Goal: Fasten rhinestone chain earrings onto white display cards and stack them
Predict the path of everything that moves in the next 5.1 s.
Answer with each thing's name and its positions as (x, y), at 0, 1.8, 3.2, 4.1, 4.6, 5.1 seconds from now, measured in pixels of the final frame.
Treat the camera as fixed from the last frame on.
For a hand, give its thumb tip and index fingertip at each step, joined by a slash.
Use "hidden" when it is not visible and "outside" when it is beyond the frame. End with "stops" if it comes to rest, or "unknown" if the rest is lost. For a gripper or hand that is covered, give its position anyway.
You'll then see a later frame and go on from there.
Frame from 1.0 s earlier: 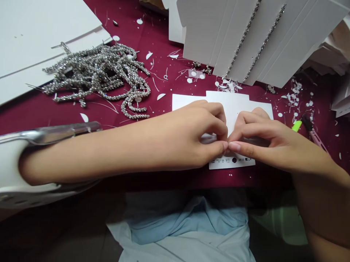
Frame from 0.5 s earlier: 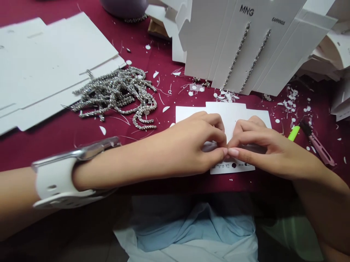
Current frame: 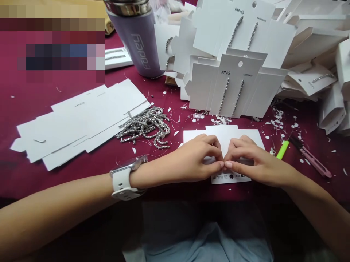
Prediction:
white display card with rhinestone earrings: (224, 148) (224, 140) (224, 148) (228, 151) stops
left hand: (224, 166)/(221, 170) (260, 196)/(243, 195) (225, 166)/(218, 172) (228, 150)/(223, 156) (224, 163)/(223, 161) (223, 170)/(223, 164)
right hand: (223, 165)/(225, 173) (222, 165)/(223, 172) (221, 165)/(224, 172) (231, 161)/(229, 161) (239, 161)/(236, 159) (237, 161)/(235, 160)

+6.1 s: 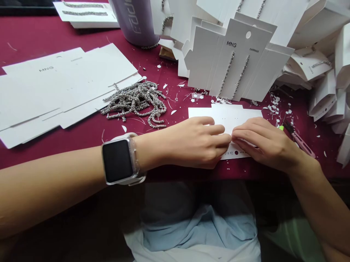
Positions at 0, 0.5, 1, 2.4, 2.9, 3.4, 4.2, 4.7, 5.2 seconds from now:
left hand: (224, 152)/(221, 148) (226, 157)/(225, 148) (220, 156)/(237, 151) (218, 150)/(232, 152) (227, 160)/(241, 149) (229, 163)/(244, 150) (229, 165)/(241, 150) stops
right hand: (237, 143)/(231, 142) (235, 143)/(230, 141) (302, 82)/(296, 82) (261, 89)/(256, 86) (265, 113)/(260, 114) (254, 138)/(244, 140) (251, 140)/(246, 142) (252, 140)/(246, 143) (256, 137)/(247, 144)

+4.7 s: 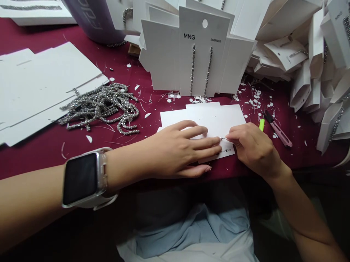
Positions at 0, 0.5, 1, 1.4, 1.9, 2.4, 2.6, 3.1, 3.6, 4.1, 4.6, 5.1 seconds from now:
white display card with rhinestone earrings: (208, 129) (208, 129) (205, 128) (207, 127) (205, 126) (206, 126) (205, 126) (205, 126) (206, 123) (216, 127) stops
left hand: (208, 166)/(222, 150) (209, 167)/(221, 150) (209, 172)/(222, 152) (207, 174)/(222, 151) (206, 176)/(217, 157) (205, 177)/(215, 161) (205, 177)/(217, 161) (205, 177)/(218, 160) (209, 174)/(218, 158) (225, 144)/(222, 147) (228, 139)/(218, 143) (230, 141)/(219, 144)
right hand: (233, 138)/(227, 142) (236, 135)/(227, 143) (235, 135)/(227, 143) (234, 135)/(227, 143) (234, 139)/(228, 142) (233, 142)/(227, 139) (233, 142)/(226, 140) (232, 141)/(226, 141) (230, 143)/(226, 141) (228, 140)/(225, 143) (225, 138)/(224, 147) (225, 139)/(226, 150)

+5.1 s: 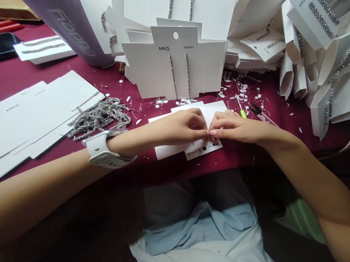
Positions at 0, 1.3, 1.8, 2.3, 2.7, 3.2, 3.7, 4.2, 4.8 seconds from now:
white display card with rhinestone earrings: (198, 127) (198, 127) (197, 126) (197, 126) (196, 127) (196, 127) (196, 129) (195, 131) (190, 135)
left hand: (213, 136)/(206, 141) (211, 135)/(205, 141) (212, 134)/(204, 140) (212, 134)/(204, 140) (210, 135)/(204, 140) (210, 134)/(204, 138) (195, 145)/(198, 135) (192, 142)/(196, 140) (194, 133)/(191, 131)
right hand: (208, 135)/(213, 146) (208, 135)/(210, 144) (209, 134)/(211, 144) (207, 135)/(210, 144) (209, 135)/(212, 144) (208, 134)/(213, 143) (211, 135)/(207, 131) (208, 134)/(207, 134) (204, 135)/(203, 131)

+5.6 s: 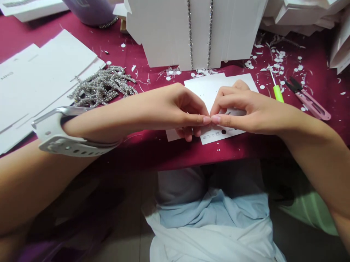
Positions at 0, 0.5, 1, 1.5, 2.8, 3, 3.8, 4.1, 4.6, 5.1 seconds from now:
white display card with rhinestone earrings: (211, 107) (211, 106) (212, 106) (225, 106) (227, 107) (229, 106) (224, 106) stops
pink thread snips with black blades: (309, 100) (309, 100) (309, 100) (309, 100) (323, 96) (326, 95) (236, 121) (234, 121) stops
left hand: (213, 125)/(204, 136) (214, 123)/(208, 134) (214, 123)/(208, 134) (213, 122)/(210, 119) (216, 116)/(214, 115) (218, 123)/(215, 121) (217, 132)/(216, 118) (217, 129)/(215, 120) (216, 127)/(213, 123) (216, 128)/(213, 124)
right hand: (208, 122)/(213, 125) (207, 122)/(213, 126) (209, 121)/(213, 126) outside/(337, 67) unknown

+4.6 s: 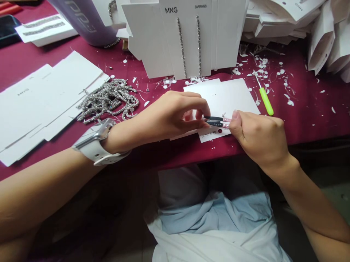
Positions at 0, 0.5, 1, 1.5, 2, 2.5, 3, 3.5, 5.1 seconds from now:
white display card with rhinestone earrings: (213, 108) (213, 109) (213, 109) (214, 109) (219, 107) (215, 49) (205, 50) (223, 71) hidden
pink thread snips with black blades: (225, 122) (225, 122) (225, 123) (291, 96) (300, 99) (339, 85) stops
left hand: (209, 126)/(206, 124) (209, 128)/(206, 124) (210, 126)/(206, 125) (207, 121)/(206, 116) (212, 117)/(208, 116) (220, 37)/(215, 53) unknown
right hand: (233, 114)/(232, 126) (232, 115)/(233, 126) (231, 113)/(232, 128) (311, 85)/(289, 100) (309, 97)/(306, 102) (297, 85)/outside (256, 68)/(263, 69) (268, 84)/(254, 101) (238, 74)/(238, 62)

